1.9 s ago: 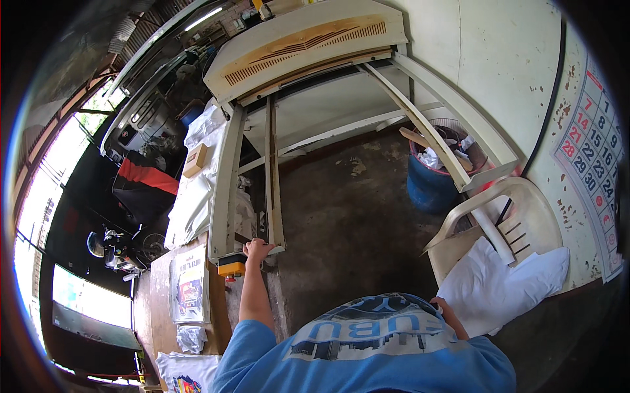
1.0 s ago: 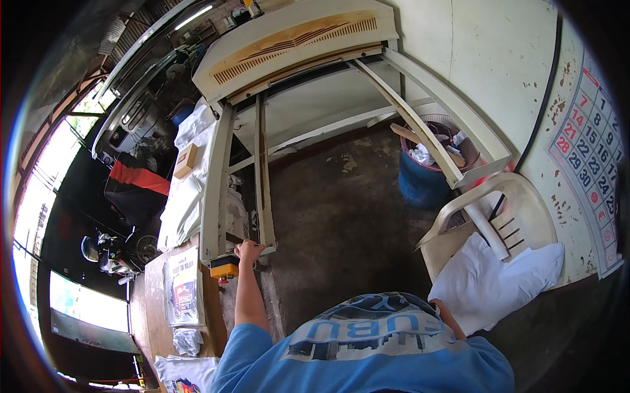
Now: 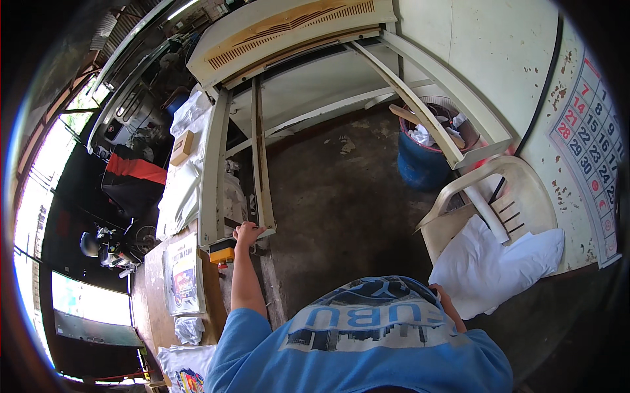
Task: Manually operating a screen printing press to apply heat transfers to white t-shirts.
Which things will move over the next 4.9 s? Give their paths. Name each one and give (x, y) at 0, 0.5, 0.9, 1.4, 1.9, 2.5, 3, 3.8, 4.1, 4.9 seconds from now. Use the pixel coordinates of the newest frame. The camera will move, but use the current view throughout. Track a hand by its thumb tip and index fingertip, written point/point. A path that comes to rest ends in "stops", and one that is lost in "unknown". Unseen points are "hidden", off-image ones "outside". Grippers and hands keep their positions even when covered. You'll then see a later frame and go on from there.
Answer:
left hand: (266, 230)/(254, 226) (266, 229)/(254, 226) (266, 230)/(254, 226) (266, 230)/(254, 227) (266, 230)/(255, 228) (265, 230)/(254, 228) (266, 229)/(256, 229) (266, 230)/(255, 226) (264, 230)/(253, 226) (239, 231)/(238, 228)

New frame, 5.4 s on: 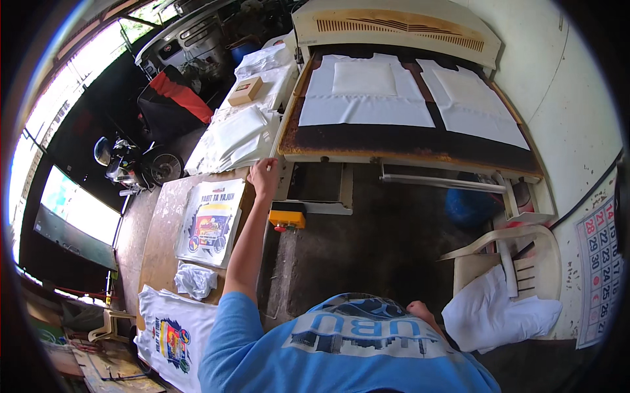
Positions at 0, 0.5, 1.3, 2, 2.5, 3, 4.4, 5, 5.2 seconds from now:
white printed sleeveless shirt: (362, 92) (363, 114) (362, 144) (331, 147) stops
white printed sleeveless shirt: (471, 102) (471, 102) (471, 102) (479, 123) (466, 154) (456, 163) stops
heat transfer paper sheet: (364, 79) (364, 79) (364, 79) (364, 79) (364, 79) (342, 138) (335, 197) (307, 196) (260, 200)
heat transfer paper sheet: (468, 90) (468, 90) (468, 90) (468, 90) (468, 90) (456, 153) (358, 199) (312, 194) (258, 193)
left hand: (275, 161)/(275, 161) (290, 149)/(286, 147) (266, 198)/(264, 198) (227, 327)/(228, 326) (268, 201)/(269, 198) (296, 166)/(291, 165) (328, 257)/(329, 262) (298, 246)/(303, 249) (245, 236)/(252, 236)
right hand: (409, 311)/(408, 311) (398, 344)/(398, 347) (474, 228)/(474, 229) (459, 155)/(462, 156) (439, 193)/(441, 195) (435, 198)/(442, 196) (337, 268)/(336, 267) (350, 221)/(336, 222) (298, 205)/(293, 200)

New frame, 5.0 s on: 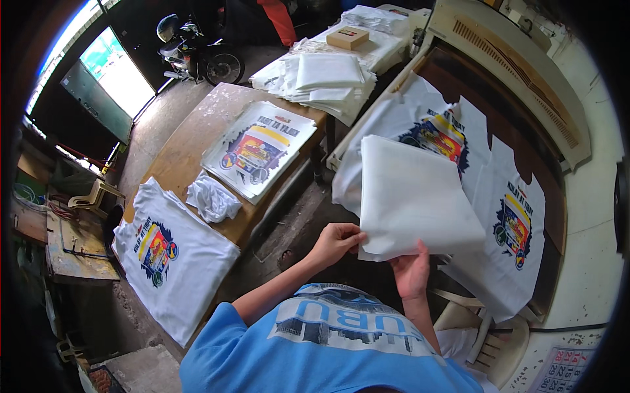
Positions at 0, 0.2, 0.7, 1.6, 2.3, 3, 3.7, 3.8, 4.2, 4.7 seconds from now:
white printed sleeveless shirt: (510, 234) (510, 234) (510, 234) (510, 234) (510, 234) (510, 234) (502, 243) (502, 238) (507, 248) (528, 124)
heat transfer paper sheet: (408, 196) (370, 176) (293, 140) (330, 70) stops
heat transfer paper sheet: (418, 201) (384, 174) (298, 100) (333, 70) stops
left hand: (365, 234)/(364, 238) (322, 199)/(327, 201) (231, 161)/(237, 157) (238, 178)/(241, 173) (255, 210)/(259, 207) (381, 275)/(385, 268) (434, 264)/(428, 263) (433, 263)/(428, 263) (441, 257)/(435, 264) (450, 39)/(454, 40)
right hand: (425, 240)/(409, 231) (400, 203)/(393, 192) (307, 82)/(305, 83) (339, 88)/(346, 91) (277, 181)/(277, 183) (408, 285)/(401, 286) (499, 319)/(497, 316) (501, 319)/(498, 317) (522, 322)/(520, 322) (576, 252)/(576, 248)

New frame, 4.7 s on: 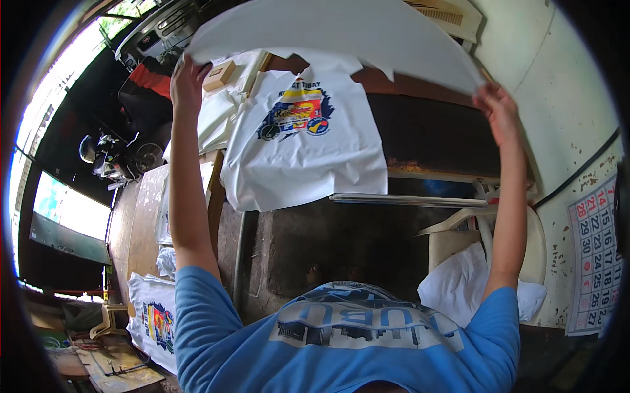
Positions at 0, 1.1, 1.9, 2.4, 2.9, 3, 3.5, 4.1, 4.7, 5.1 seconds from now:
white printed sleeveless shirt: (303, 133) (310, 203) (315, 216) (345, 248) (274, 324) (250, 340) (191, 391) (91, 346) (174, 331) (181, 329)
white printed sleeveless shirt: (340, 34) (285, 138) (282, 147) (325, 259) (252, 344) (230, 355) (182, 390) (89, 340) (147, 357) (154, 355)
left hand: (190, 57)/(201, 50) (238, 208)/(241, 210) (224, 216)/(225, 221) (293, 324)/(285, 322) (192, 374)/(183, 372) outside outside unknown
right hand: (484, 90)/(483, 87) (393, 181)/(395, 182) (408, 183)/(414, 186) (420, 288)/(423, 281) (341, 229)/(332, 210) (302, 235)/(290, 212) (106, 282)/(94, 265) (52, 258)/(48, 254) (192, 278)/(188, 273) (203, 277)/(200, 272)

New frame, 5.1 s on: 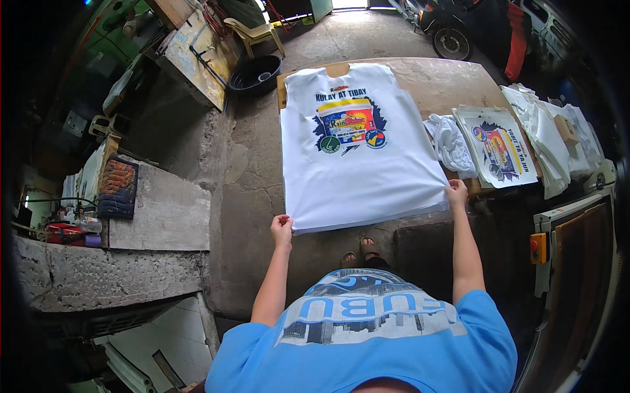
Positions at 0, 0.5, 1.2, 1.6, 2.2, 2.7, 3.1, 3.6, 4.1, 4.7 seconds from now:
white printed sleeveless shirt: (354, 147) (357, 163) (410, 236) stops
left hand: (292, 219)/(288, 216) (299, 218)/(293, 223) (331, 215)/(328, 216) (406, 308)/(406, 306) (452, 351)/(451, 351) outside outside outside outside outside
right hand: (447, 188)/(450, 183) (442, 262)/(443, 257) (398, 346)/(398, 342) outside outside outside outside outside outside outside

